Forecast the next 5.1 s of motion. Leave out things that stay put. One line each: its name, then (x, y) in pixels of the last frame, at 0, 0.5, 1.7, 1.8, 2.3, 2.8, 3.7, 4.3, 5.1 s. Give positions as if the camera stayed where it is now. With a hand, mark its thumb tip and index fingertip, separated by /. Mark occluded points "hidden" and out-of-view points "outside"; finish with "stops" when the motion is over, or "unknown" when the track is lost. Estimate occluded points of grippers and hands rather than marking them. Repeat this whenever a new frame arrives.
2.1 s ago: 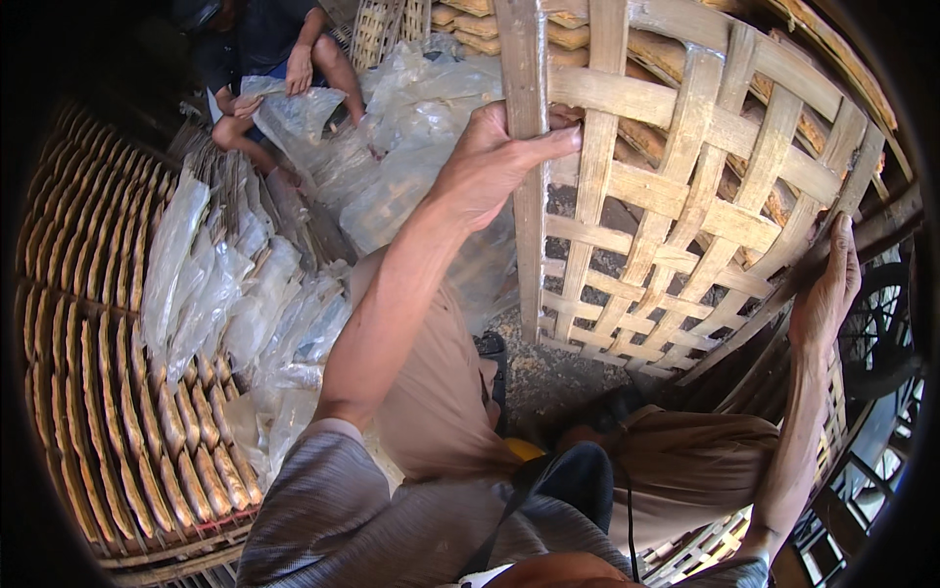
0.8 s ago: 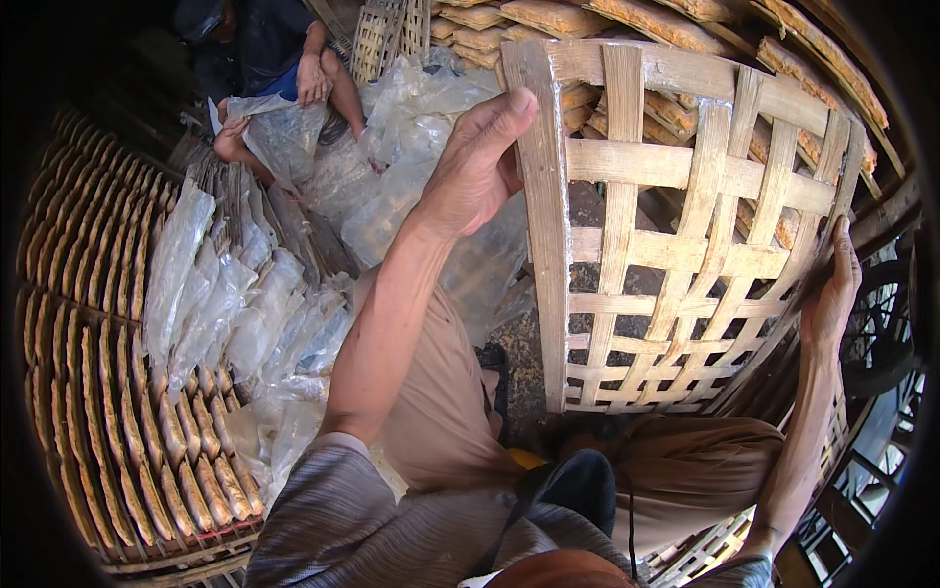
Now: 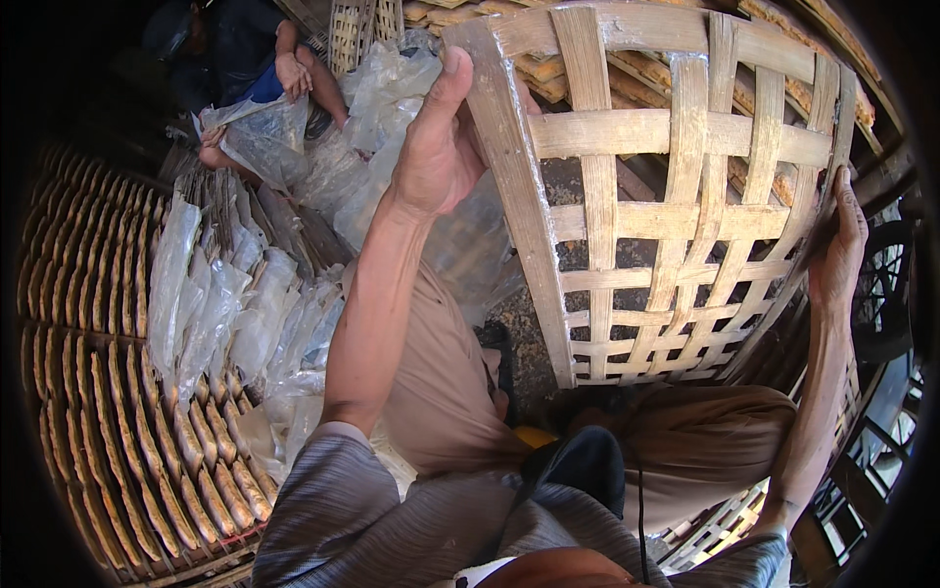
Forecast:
woven bamboo tray: (676, 218) (694, 201) (648, 208) (643, 200) (654, 190) (669, 144) (680, 205) (684, 196) (593, 158)
left hand: (434, 58)/(522, 102) (486, 66)/(555, 99) (462, 58)/(497, 66) (458, 60)/(495, 65) (487, 68)/(512, 74) (553, 171)/(544, 132) (556, 160)/(560, 145) (525, 114)/(548, 114) (369, 75)/(401, 80)
right hand: (842, 185)/(826, 163) (851, 185)/(834, 163) (813, 199)/(784, 180) (809, 188)/(781, 181) (825, 181)/(808, 166) (843, 182)/(826, 164) (847, 185)/(832, 166) (849, 185)/(834, 165) (730, 215)/(728, 178)

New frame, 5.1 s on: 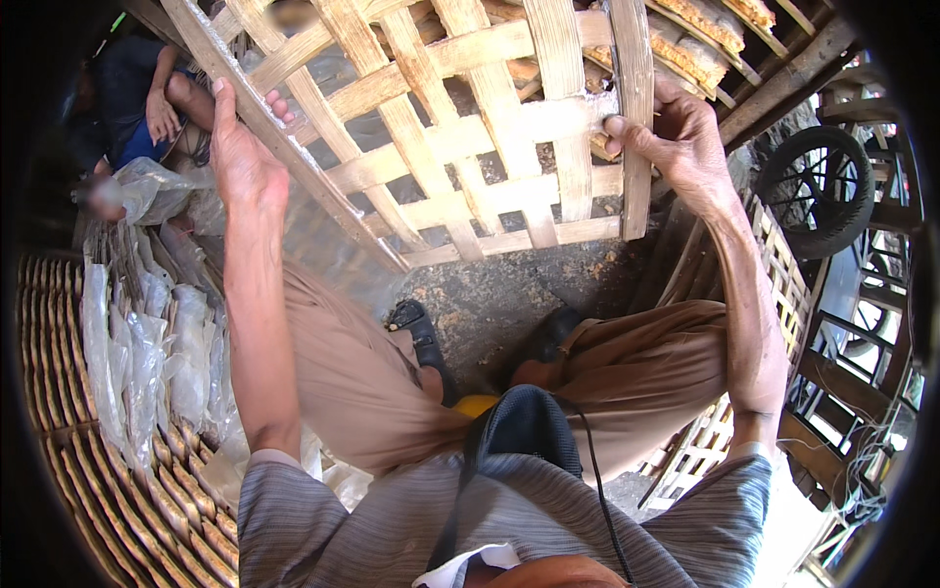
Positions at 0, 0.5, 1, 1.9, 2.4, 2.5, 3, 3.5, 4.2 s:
woven bamboo tray: (448, 103) (460, 107) (459, 119) (535, 74) (544, 87) (532, 87) (556, 24) (471, 114) (490, 255)
left hand: (221, 84)/(254, 80) (237, 75)/(269, 76) (240, 74)/(273, 76) (384, 166)/(388, 122) (399, 159)/(393, 135) (400, 162)/(394, 137) (406, 181)/(407, 154) (422, 300)/(431, 284) (361, 401)/(388, 388)
right hand: (613, 127)/(605, 91) (615, 110)/(607, 98) (590, 124)/(591, 107) (727, 71)/(704, 88) (741, 74)/(716, 70) (728, 71)/(705, 78) (747, 72)/(719, 90) (666, 82)/(635, 119) (686, 111)/(650, 132)

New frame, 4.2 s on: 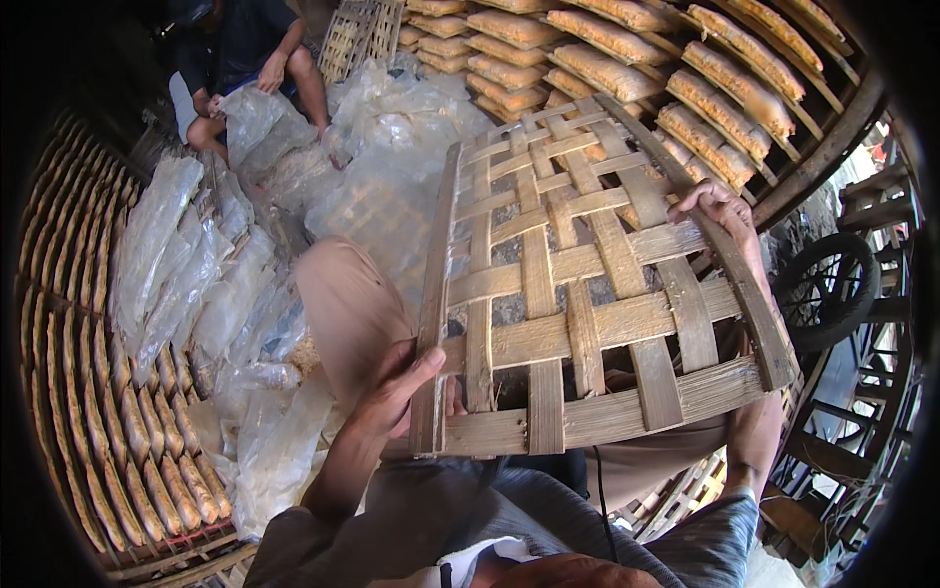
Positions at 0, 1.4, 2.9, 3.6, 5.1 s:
woven bamboo tray: (573, 257) (601, 216) (586, 223) (582, 202) (597, 211)
left hand: (434, 350)/(453, 352) (507, 109)/(536, 118) (495, 98)/(530, 109) (483, 104)/(517, 117) (523, 127)/(547, 147)
right hand: (710, 192)/(685, 204) (564, 174)/(553, 115) (538, 206)/(530, 187) (528, 169)/(527, 117) (595, 106)/(594, 80)

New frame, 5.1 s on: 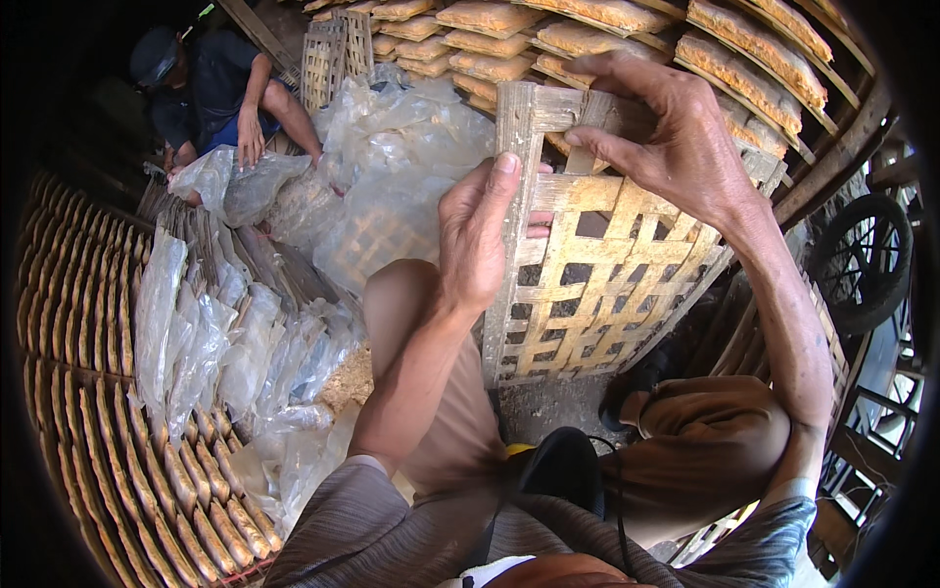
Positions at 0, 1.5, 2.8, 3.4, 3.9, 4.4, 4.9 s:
woven bamboo tray: (609, 250) (621, 259) (584, 236) (581, 235) (574, 210) (547, 221) (581, 191)
left hand: (500, 154)/(539, 166) (522, 163)/(558, 169) (424, 128)/(481, 119) (431, 126)/(486, 133) (412, 133)/(464, 131) (363, 137)/(408, 127) (425, 153)/(466, 166)
right hand: (589, 110)/(582, 73) (571, 119)/(573, 82) (527, 223)/(504, 200) (518, 237)/(504, 227) (530, 258)/(539, 241) (686, 109)/(678, 134) (733, 93)/(722, 106)

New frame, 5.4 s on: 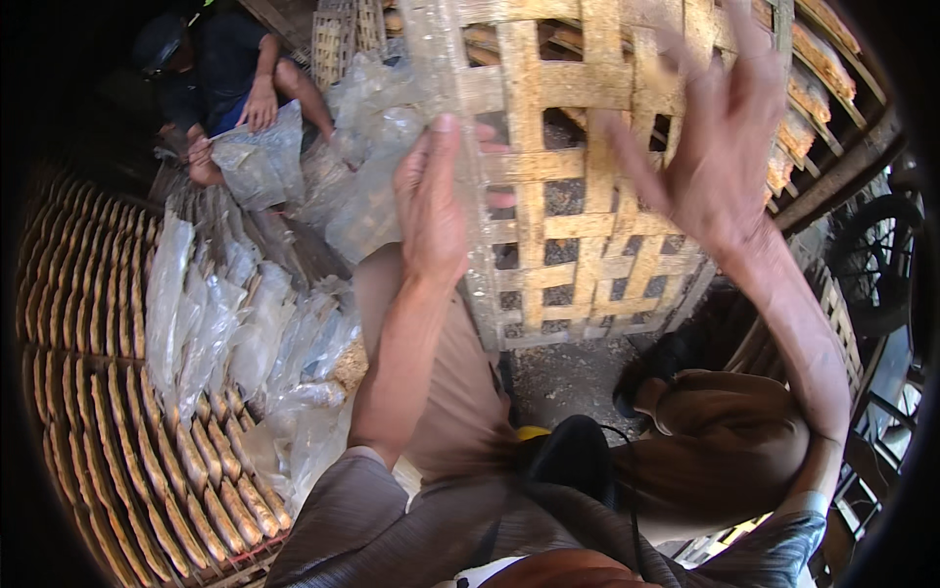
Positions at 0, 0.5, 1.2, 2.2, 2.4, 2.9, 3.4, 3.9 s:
woven bamboo tray: (602, 169) (628, 170) (613, 175) (586, 197) (575, 188) (585, 207) (591, 206) (578, 204)
left hand: (440, 119)/(486, 125) (424, 138)/(409, 131) (391, 131)/(405, 111) (436, 123)/(489, 131) (437, 119)/(491, 131) (441, 130)/(485, 131) (443, 129)/(488, 131) (429, 127)/(477, 123)
right hand: (618, 119)/(661, 26) (779, 91)/(758, 106) (776, 93)/(754, 110) (530, 216)/(492, 183) (533, 225)/(507, 192) (531, 253)/(508, 205) (543, 272)/(522, 252) (544, 271)/(528, 244)

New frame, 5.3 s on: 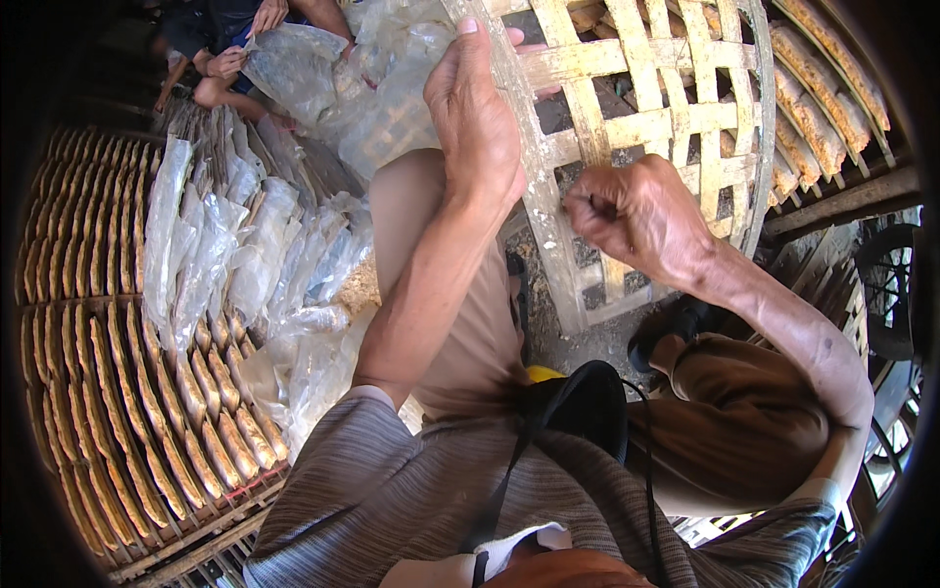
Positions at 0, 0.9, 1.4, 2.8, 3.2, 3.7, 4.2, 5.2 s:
woven bamboo tray: (646, 125) (641, 120) (631, 134) (577, 160) (578, 106) (632, 59) (627, 30) (629, 31)
left hand: (465, 26)/(517, 36) (479, 38)/(528, 48) (452, 38)/(492, 16) (380, 34)/(421, 14) (352, 49)/(377, 33) (367, 40)/(377, 30) (329, 60)/(358, 44) (326, 52)/(377, 32)
right hand: (575, 194)/(588, 211) (588, 130)/(599, 156) (565, 211)/(567, 224) (604, 272)/(614, 282) (759, 108)/(769, 98) (816, 106)/(800, 129) (816, 103)/(799, 124) (826, 111)/(805, 128)

